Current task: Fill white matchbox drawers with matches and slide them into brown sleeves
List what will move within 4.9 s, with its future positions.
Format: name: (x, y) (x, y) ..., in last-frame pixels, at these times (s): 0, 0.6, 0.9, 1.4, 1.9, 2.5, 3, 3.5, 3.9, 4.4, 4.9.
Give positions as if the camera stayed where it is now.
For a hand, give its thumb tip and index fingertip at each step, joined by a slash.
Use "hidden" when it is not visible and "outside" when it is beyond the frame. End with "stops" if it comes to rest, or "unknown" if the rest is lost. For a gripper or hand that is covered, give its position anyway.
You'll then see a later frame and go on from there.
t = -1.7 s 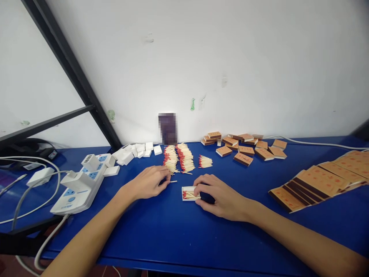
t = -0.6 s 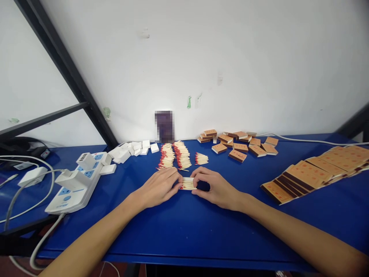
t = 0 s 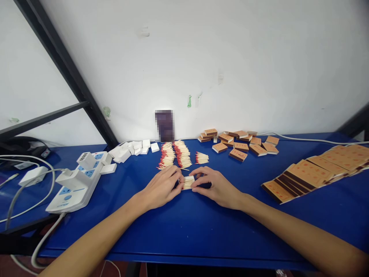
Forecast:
left hand: (183, 183)/(182, 186) (162, 170)/(163, 171) (163, 168)/(162, 171) (176, 176)/(175, 175) (167, 172)/(167, 172) (186, 182)/(186, 183) (161, 169)/(160, 172) (180, 180)/(178, 182) (167, 171)/(165, 171) (164, 169)/(162, 171) (183, 180)/(182, 182)
right hand: (192, 190)/(191, 191) (194, 191)/(190, 183) (194, 193)/(189, 185) (194, 193)/(190, 179) (194, 192)/(197, 192) (193, 192)/(192, 191) (194, 192)/(194, 183) stops

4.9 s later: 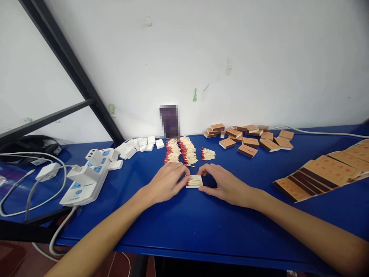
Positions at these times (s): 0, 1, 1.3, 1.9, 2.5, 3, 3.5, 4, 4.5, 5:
left hand: (188, 177)/(187, 178) (173, 166)/(170, 169) (176, 168)/(174, 171) (181, 168)/(180, 170) (180, 170)/(178, 172) (173, 166)/(172, 166) (169, 166)/(166, 167) (176, 172)/(174, 172) (187, 176)/(186, 177) (172, 166)/(170, 168)
right hand: (200, 188)/(199, 179) (201, 187)/(194, 186) (201, 187)/(191, 185) (200, 189)/(194, 172) (200, 188)/(192, 170) (200, 188)/(192, 166) (201, 188)/(192, 168) (200, 188)/(191, 169) stops

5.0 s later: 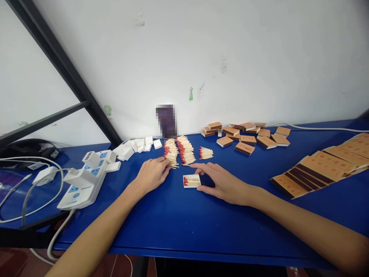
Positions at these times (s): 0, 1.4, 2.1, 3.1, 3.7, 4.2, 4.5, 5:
left hand: (169, 166)/(168, 169) (170, 168)/(171, 170) (179, 170)/(177, 173) (181, 173)/(181, 173) (184, 175)/(182, 176) (168, 165)/(168, 165) stops

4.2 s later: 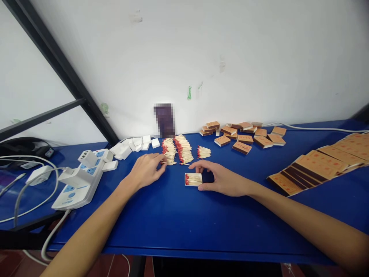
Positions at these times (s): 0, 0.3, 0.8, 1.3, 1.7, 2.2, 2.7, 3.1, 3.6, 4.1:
red-tipped match: hidden hidden hidden hidden hidden hidden (172, 166) (173, 167) (173, 167) (192, 176)
left hand: (166, 164)/(165, 165) (166, 166)/(165, 165) (166, 163)/(164, 165) (183, 172)/(183, 171) (167, 165)/(167, 166) (186, 174)/(186, 174) (166, 165)/(165, 166) (167, 167)/(168, 169) (169, 167)/(168, 169) (187, 177)/(188, 174)

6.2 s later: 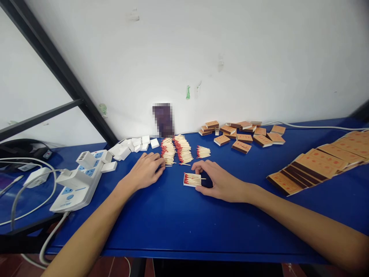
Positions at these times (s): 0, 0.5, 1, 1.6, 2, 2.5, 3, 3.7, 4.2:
left hand: (164, 167)/(161, 169) (166, 166)/(164, 167) (185, 174)/(183, 174) (171, 175)/(167, 177) (189, 175)/(187, 177) (179, 177)/(180, 173) (185, 186)/(187, 176) (165, 168)/(164, 171) (179, 169)/(179, 170)
right hand: (198, 187)/(192, 174) (198, 187)/(192, 174) (198, 187)/(191, 171) (197, 188)/(197, 178) (196, 188)/(208, 180) (195, 188)/(202, 180) (195, 188)/(195, 182) (195, 189)/(188, 183) (195, 189)/(192, 171)

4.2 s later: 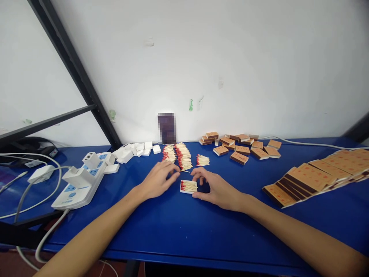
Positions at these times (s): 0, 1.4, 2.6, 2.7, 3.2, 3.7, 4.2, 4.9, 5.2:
left hand: (179, 175)/(179, 175) (168, 169)/(167, 169) (177, 175)/(175, 178) (181, 177)/(180, 180) (167, 171)/(165, 171) (167, 171)/(165, 174) (184, 181)/(182, 183) (183, 185)/(184, 182) (185, 186)/(183, 185)
right hand: (194, 196)/(191, 178) (195, 176)/(199, 184) (193, 173)/(192, 174) (193, 173)/(192, 173) (193, 170)/(193, 173) (192, 179)/(195, 184) (193, 169)/(192, 170) (191, 174)/(192, 177) (192, 180)/(191, 180)

